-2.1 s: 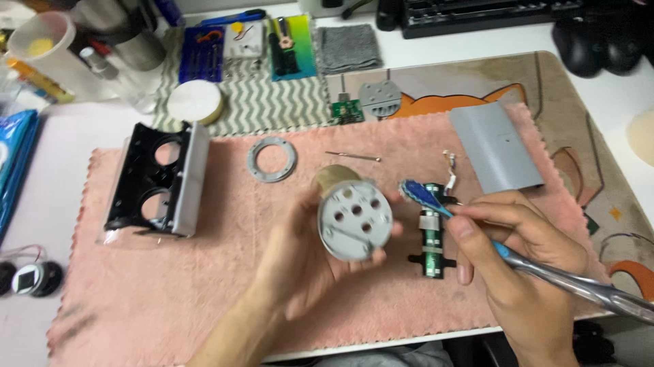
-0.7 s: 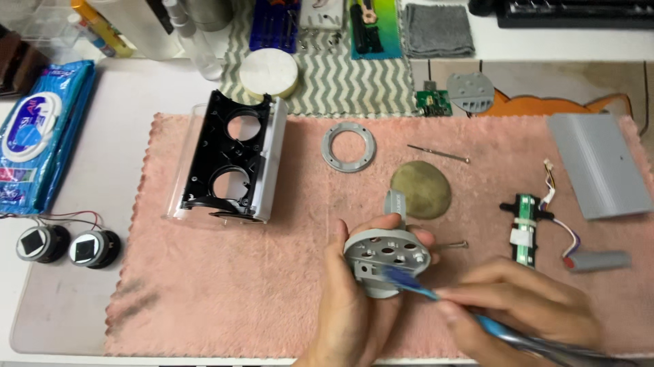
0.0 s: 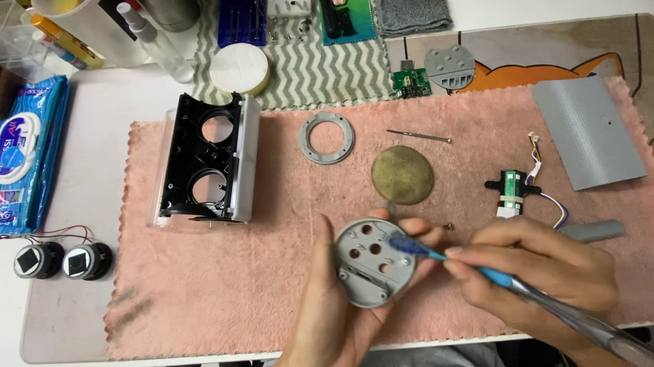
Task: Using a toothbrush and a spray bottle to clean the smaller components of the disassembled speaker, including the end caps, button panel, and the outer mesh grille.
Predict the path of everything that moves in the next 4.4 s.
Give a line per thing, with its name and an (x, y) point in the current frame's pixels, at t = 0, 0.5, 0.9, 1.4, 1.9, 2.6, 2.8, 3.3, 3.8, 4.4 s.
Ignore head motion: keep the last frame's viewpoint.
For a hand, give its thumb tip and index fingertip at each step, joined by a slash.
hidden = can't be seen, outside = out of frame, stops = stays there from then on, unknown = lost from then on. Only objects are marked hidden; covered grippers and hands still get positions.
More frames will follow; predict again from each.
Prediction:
blue and gray toothbrush: (516, 286) (509, 307) (522, 332) (448, 351) (533, 264) (510, 296) (473, 298) (444, 320) (479, 296) (497, 325)
round gray end cap with holes and strap: (374, 262) (396, 260) (370, 255) (347, 261) (368, 243) (370, 255) (386, 251) (376, 239) (348, 232) (324, 196)
left hand: (321, 223)/(389, 218) (354, 215)/(425, 227) (341, 219)/(398, 201) (312, 226)/(353, 233) (316, 226)/(333, 233) (350, 243)/(356, 242) (374, 279)/(372, 214) (370, 285)/(353, 210) (336, 258)/(322, 205) (339, 209)/(262, 121)
right hand: (454, 269)/(456, 253) (433, 274)/(440, 271) (461, 304)/(454, 304) (400, 332)/(409, 326) (518, 267)/(537, 262) (449, 283)/(458, 291) (413, 269)/(419, 282) (388, 299)/(400, 305) (429, 261)/(434, 274) (443, 300)/(456, 303)

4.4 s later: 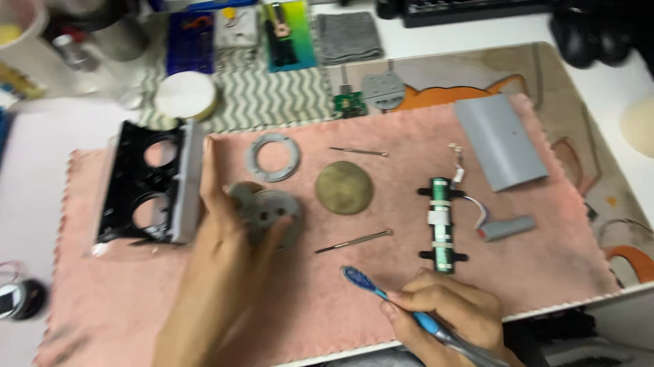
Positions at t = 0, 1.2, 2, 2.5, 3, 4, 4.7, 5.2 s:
blue and gray toothbrush: (429, 324) (622, 253) (464, 324) (433, 318) outside (415, 311) (412, 300) (429, 275)
curved gray mesh grille: (501, 142) (546, 116) (297, 337) outside (263, 345) (294, 300) (296, 313) (295, 313)
left hand: (285, 228)/(202, 149) (544, 173)/(559, 35) outside/(293, 266) outside/(281, 306) outside/(277, 293) (350, 341)/(303, 254) outside/(293, 263) outside/(290, 264)
right hand: (383, 307)/(394, 308) (598, 202)/(601, 211) (409, 305)/(408, 300) (382, 288)/(384, 287) outside (384, 315)/(379, 305) (375, 307)/(377, 296) (407, 282)/(399, 276)

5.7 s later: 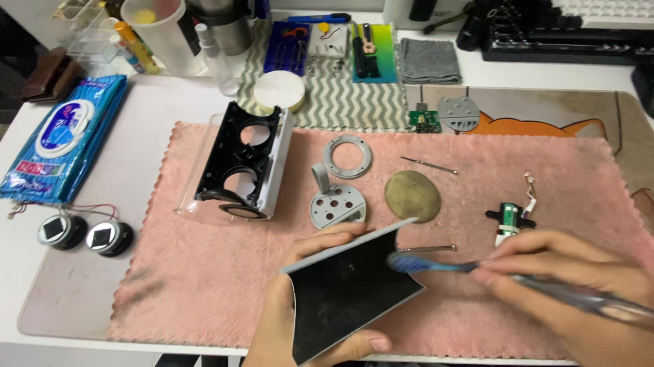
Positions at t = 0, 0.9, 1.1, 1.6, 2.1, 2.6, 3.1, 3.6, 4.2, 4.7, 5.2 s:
blue and gray toothbrush: (516, 277) (481, 275) (444, 357) (475, 307) (541, 275) (508, 294) (542, 318) (536, 321) (516, 354) (511, 338) (525, 307)
curved gray mesh grille: (349, 291) (346, 276) (348, 272) (345, 275) (349, 266) (360, 261) (393, 301) (385, 290) (381, 279) (374, 276) (370, 286)
left hand: (388, 347)/(351, 245) (360, 296)/(342, 260) (369, 307)/(340, 261) (369, 307)/(336, 261) (359, 311)/(313, 226) (324, 236)/(351, 218) (397, 273)/(409, 276) (369, 251)/(418, 297) (372, 251)/(388, 253) (346, 246)/(375, 256) (353, 251)/(383, 230)
right hand: (487, 279)/(482, 268) (445, 269)/(449, 266) (399, 350)/(407, 362) (426, 307)/(425, 297) (506, 250)/(502, 231) (465, 281)/(458, 262) (470, 282)/(465, 268) (474, 271)/(468, 260) (442, 340)/(438, 342) (435, 321)/(428, 323) (446, 283)/(431, 262)

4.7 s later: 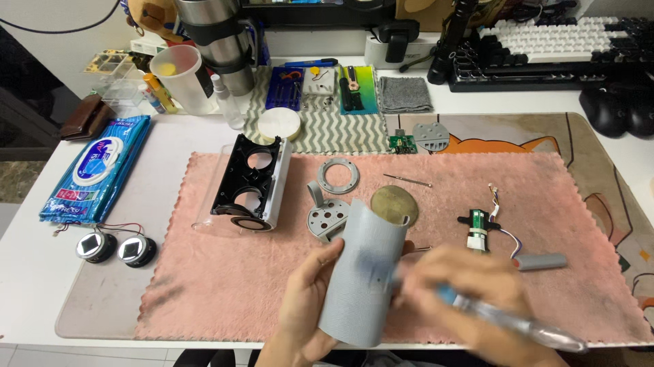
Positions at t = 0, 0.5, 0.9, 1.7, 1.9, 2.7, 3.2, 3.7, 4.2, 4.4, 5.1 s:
blue and gray toothbrush: (465, 304) (475, 280) (458, 333) (515, 262) (487, 280) (504, 263) (522, 262) (517, 273) (549, 274) (539, 276) (443, 310)
curved gray mesh grille: (364, 273) (359, 278) (352, 281) (289, 264) (299, 199) (343, 126) stops
flat gray button panel: (431, 137) (431, 137) (431, 137) (431, 137) (431, 137) (431, 137) (436, 135) (439, 133) (443, 152) (421, 202) (365, 244)
left hand: (339, 249)/(364, 256) (344, 248)/(370, 232) (334, 247)/(376, 239) (253, 236)/(292, 198) (288, 192)/(277, 136) (406, 130)/(401, 111) (433, 151)/(430, 125) (433, 155)/(437, 130) (446, 147)/(447, 139) (423, 202)/(431, 179) (348, 238)/(366, 211)
right hand: (408, 296)/(404, 299) (416, 267)/(404, 251) (405, 350)/(385, 340) (471, 239)/(469, 222) (445, 266)/(438, 251) (466, 242)/(461, 228) (480, 240)/(469, 226) (473, 248)/(466, 235) (503, 244)/(500, 229) (489, 244)/(489, 225) (412, 287)/(411, 288)

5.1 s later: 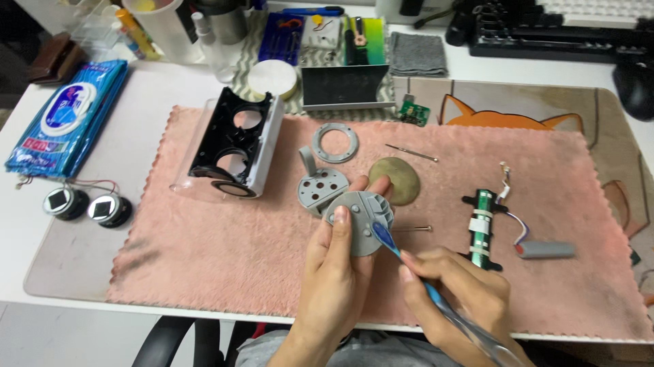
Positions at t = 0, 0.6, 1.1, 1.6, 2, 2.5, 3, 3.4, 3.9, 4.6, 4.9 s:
blue and gray toothbrush: (439, 301) (448, 293) (464, 287) (586, 288) (534, 284) (478, 277) (454, 291) (571, 266) (651, 258) outside (629, 260)
flat gray button panel: (359, 222) (357, 228) (390, 147) (500, 115) (459, 181) (408, 220) (376, 198) (445, 146) (464, 147) stops
left hand: (340, 214)/(363, 185) (348, 216)/(370, 191) (382, 143)/(404, 126) (474, 136)/(487, 128) (448, 202)/(414, 137) (374, 220)/(404, 182) (340, 186)/(368, 159) (436, 124)/(452, 118) (451, 143)/(463, 121) (496, 235)/(495, 235) (474, 305)/(443, 312)
right hand: (407, 272)/(406, 274) (412, 268)/(411, 274) (434, 265)/(431, 260) (546, 244)/(548, 235) (485, 259)/(480, 246) (443, 245)/(444, 239) (416, 265)/(411, 262) (529, 218)/(529, 215) (616, 205)/(613, 208) (625, 219)/(636, 203) (652, 259)/(601, 223)

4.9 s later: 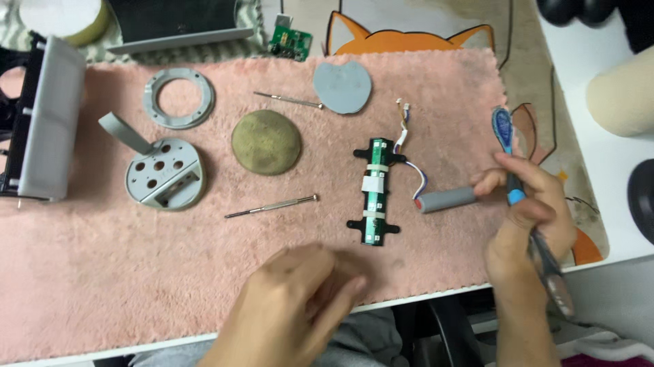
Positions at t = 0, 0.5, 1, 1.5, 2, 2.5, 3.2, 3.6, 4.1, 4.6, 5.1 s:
blue and gray toothbrush: (522, 209) (494, 214) (492, 222) (495, 208) (529, 201) (505, 190) (510, 191) (536, 131) (562, 74) (566, 50) (514, 41)
long green circuit board on black bracket: (375, 192) (375, 192) (375, 192) (377, 197) (402, 158) (396, 172) (413, 161) (416, 126) (426, 104) (447, 86) (445, 63)
gray cylindrical battery: (447, 199) (448, 205) (444, 211) (444, 205) (472, 194) (458, 178) (463, 173) (476, 137) (499, 99) (506, 71) (475, 54)
left hand: (361, 288)/(326, 303) (323, 295)/(288, 315) (363, 275)/(347, 256) (369, 268)/(376, 174) (398, 232)/(407, 120) (400, 247)/(409, 145) (440, 111)/(421, 115) (460, 61)/(436, 72) (418, 82)/(460, 47) (427, 78)/(446, 46) (434, 32)/(440, 15)
right hand: (541, 213)/(500, 162) (436, 221)/(443, 192) (430, 222)/(442, 201) (430, 214)/(446, 199) (455, 199)/(483, 185) (440, 186)/(461, 166) (455, 180)/(469, 163) (476, 149)/(481, 131) (494, 103)/(502, 105) (501, 78)/(498, 70) (469, 75)/(475, 66)

